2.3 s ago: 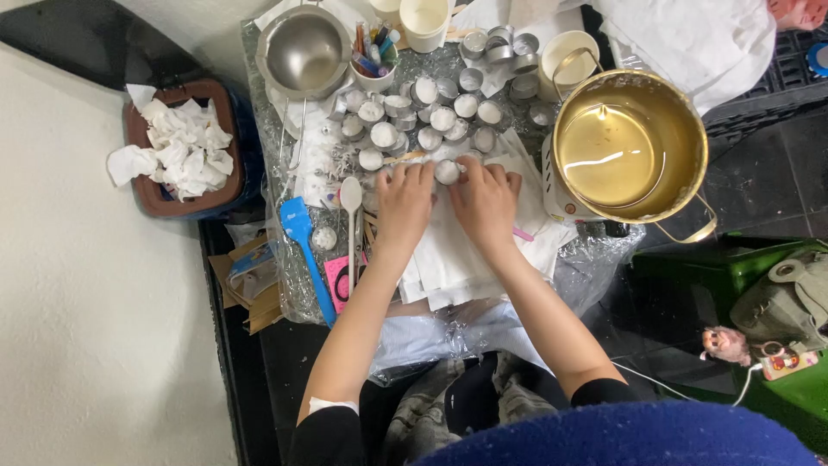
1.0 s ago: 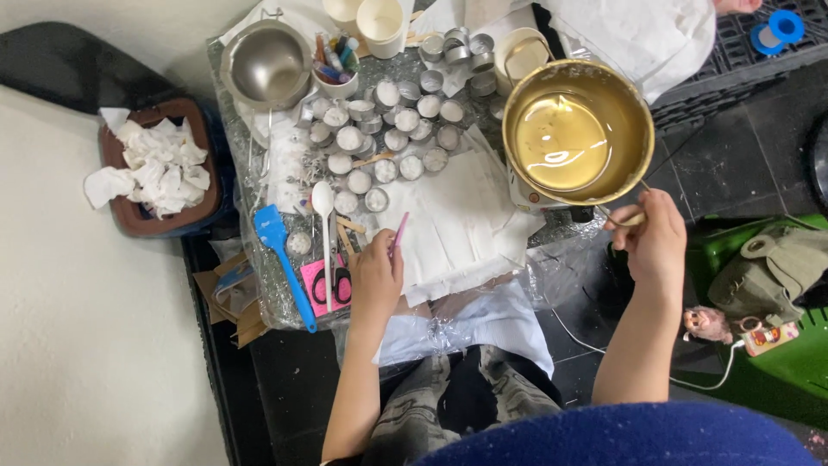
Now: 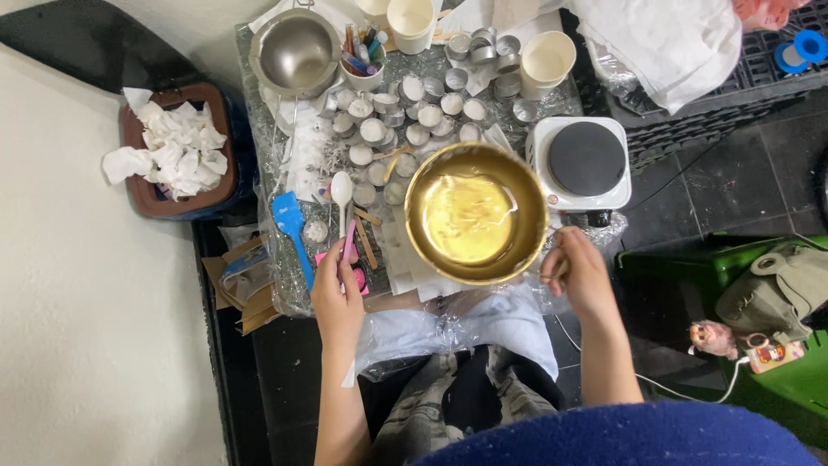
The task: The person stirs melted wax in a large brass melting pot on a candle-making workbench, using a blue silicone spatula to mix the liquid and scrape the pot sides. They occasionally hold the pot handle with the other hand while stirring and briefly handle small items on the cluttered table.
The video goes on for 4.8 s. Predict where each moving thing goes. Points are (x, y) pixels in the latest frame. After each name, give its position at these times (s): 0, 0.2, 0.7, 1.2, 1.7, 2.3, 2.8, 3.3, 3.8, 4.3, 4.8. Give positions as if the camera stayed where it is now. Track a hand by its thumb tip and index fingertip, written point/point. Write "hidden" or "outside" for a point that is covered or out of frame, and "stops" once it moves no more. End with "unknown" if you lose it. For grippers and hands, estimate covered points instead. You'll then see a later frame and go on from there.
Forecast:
brass melting pot: (475, 214) (455, 226) (453, 222) stops
thin pink stick tool: (349, 242) (343, 246) (326, 253) (320, 243) hidden hidden hidden hidden hidden hidden hidden
left hand: (345, 262)/(342, 241) (342, 268)/(335, 242) (322, 268)/(318, 255) (324, 252)/(318, 254) (364, 230)/(355, 225) (361, 229)/(352, 224) (352, 226)/(347, 225) (361, 224)/(358, 220) stops
right hand: (571, 231)/(551, 242) (546, 236)/(533, 248) (551, 236)/(546, 233) (554, 243)/(573, 234) (525, 247)/(546, 237) (521, 253)/(540, 241) (522, 252)/(538, 241) (522, 251)/(535, 243) stops

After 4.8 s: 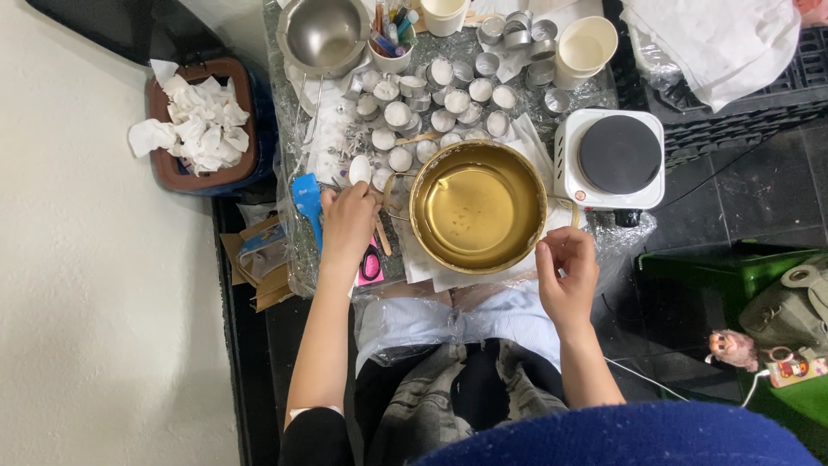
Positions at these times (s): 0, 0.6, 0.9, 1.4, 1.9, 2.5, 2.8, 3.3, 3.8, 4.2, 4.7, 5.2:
left hand: (377, 208)/(375, 205) (377, 207)/(376, 203) (375, 210)/(372, 205) (376, 199)/(375, 201) (376, 199)/(375, 197) (372, 197)/(372, 198) (375, 193)/(373, 196) (373, 201)/(371, 196) (372, 197)/(372, 195) (365, 186)/(358, 182) (456, 221)/(468, 206) (497, 238)/(480, 185)
right hand: (540, 244)/(553, 237) (538, 243)/(552, 237) (538, 243)/(551, 237) (537, 242)/(550, 236) (539, 242)/(552, 235) (541, 241)/(554, 232) (539, 240)/(552, 232) (539, 241)/(552, 234) (538, 241)/(551, 234) (538, 241)/(551, 234) (531, 247)/(528, 235) (561, 218)/(514, 187)

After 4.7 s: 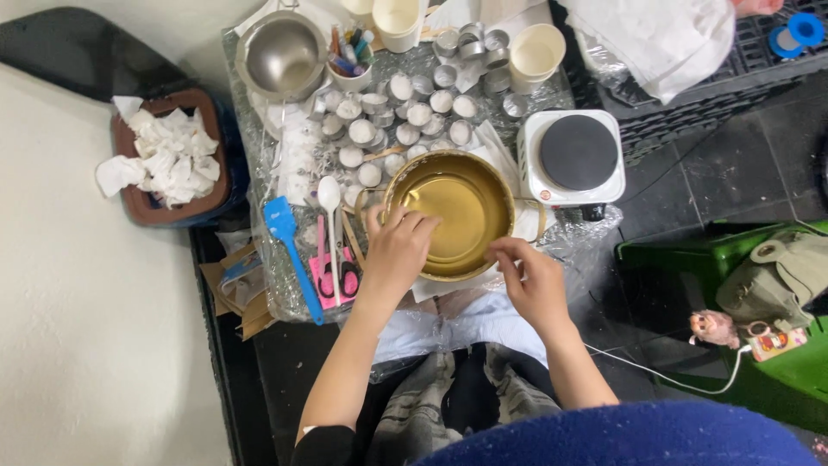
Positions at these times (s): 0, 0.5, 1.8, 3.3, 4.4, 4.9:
blue silicone spatula: (291, 251) (291, 251) (292, 246) (267, 254) (426, 260) (422, 262)
left hand: (428, 235)/(437, 219) (467, 248)/(445, 198) (304, 255)/(292, 258) (268, 258)/(272, 253) (422, 277)/(425, 270) (422, 279)/(424, 272)
right hand: (501, 253)/(498, 242) (522, 223)/(478, 197) (486, 235)/(500, 206) (464, 248)/(463, 230) (453, 216)/(459, 207) (446, 215)/(459, 192)

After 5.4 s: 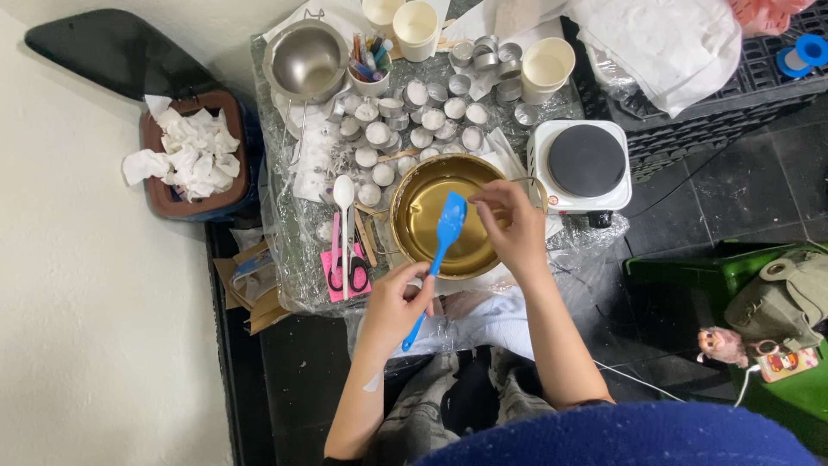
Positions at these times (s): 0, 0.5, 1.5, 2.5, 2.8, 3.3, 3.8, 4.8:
blue silicone spatula: (437, 261) (443, 246) (443, 250) (456, 252) (456, 251) (454, 250) (451, 243) (448, 250)
right hand: (480, 203)/(489, 186) (487, 220)/(493, 204) (466, 220)/(471, 198) (473, 236)/(466, 214) (471, 228)/(466, 213) (479, 212)/(471, 207) (489, 217)/(491, 203) (475, 254)/(460, 238)

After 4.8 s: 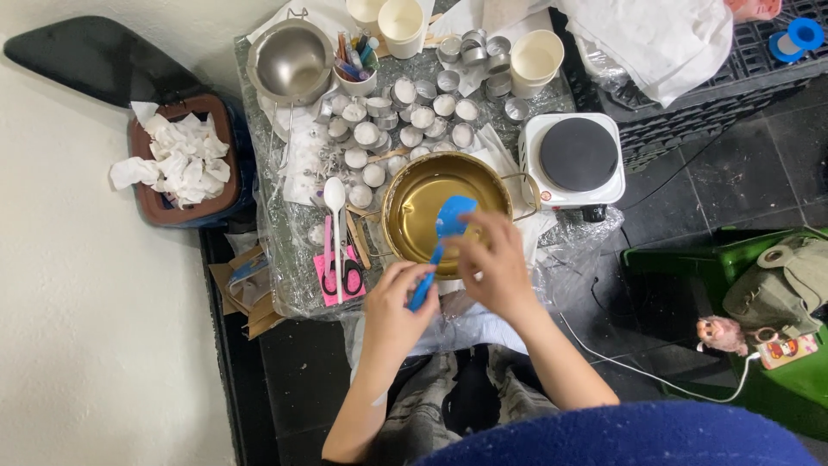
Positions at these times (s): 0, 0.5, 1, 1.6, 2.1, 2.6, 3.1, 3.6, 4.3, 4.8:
blue silicone spatula: (439, 251) (431, 262) (521, 221) (466, 253) (496, 255) (532, 218) (529, 201) (514, 170) stops
left hand: (434, 284)/(430, 267) (445, 303)/(413, 250) (431, 274)/(410, 251) (376, 253)/(363, 241) (414, 289)/(396, 272) (440, 310)/(428, 298) (450, 309)/(432, 308) (447, 308)/(428, 311) (447, 303)/(427, 308) (444, 300)/(422, 309)
right hand: (466, 254)/(449, 239) (436, 292)/(424, 271) (523, 225)/(520, 218) (472, 260)/(470, 254) (495, 259)/(500, 259) (526, 222)/(531, 214) (526, 200)/(530, 195) (513, 168)/(515, 164) (503, 166)/(510, 160) (502, 164)/(507, 157)

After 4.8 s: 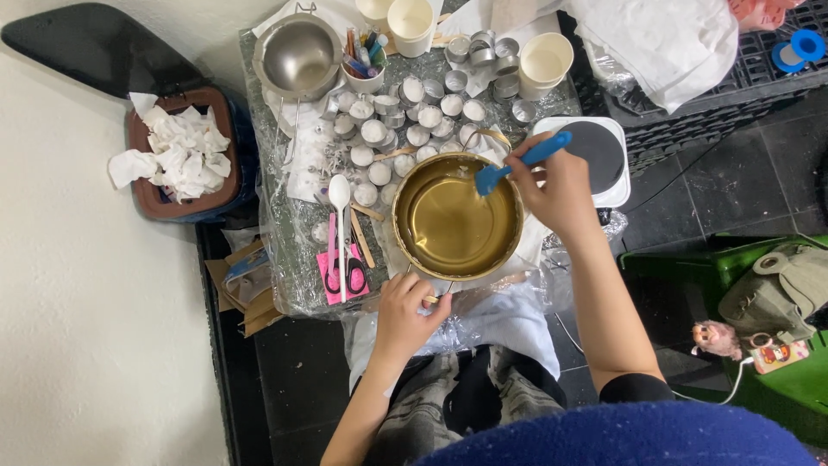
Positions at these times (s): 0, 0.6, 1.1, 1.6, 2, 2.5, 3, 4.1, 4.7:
blue silicone spatula: (519, 163) (495, 147) (520, 154) (553, 153) (542, 150) (519, 161) (503, 150) (489, 142) (433, 139)
left hand: (448, 296)/(426, 305) (446, 293)/(424, 305) (445, 289)/(423, 305) (444, 287)/(422, 305) (445, 289)/(422, 304) (441, 287)/(422, 302) (429, 288)/(419, 300) (409, 282)/(397, 276) (400, 273)/(386, 267)
right hand: (511, 160)/(516, 153) (488, 145)/(496, 136) (517, 146)/(524, 138) (556, 146)/(566, 140) (542, 141)/(551, 135) (517, 153)/(528, 147) (500, 145)/(511, 135) (483, 139)/(492, 127) (428, 143)/(432, 131)

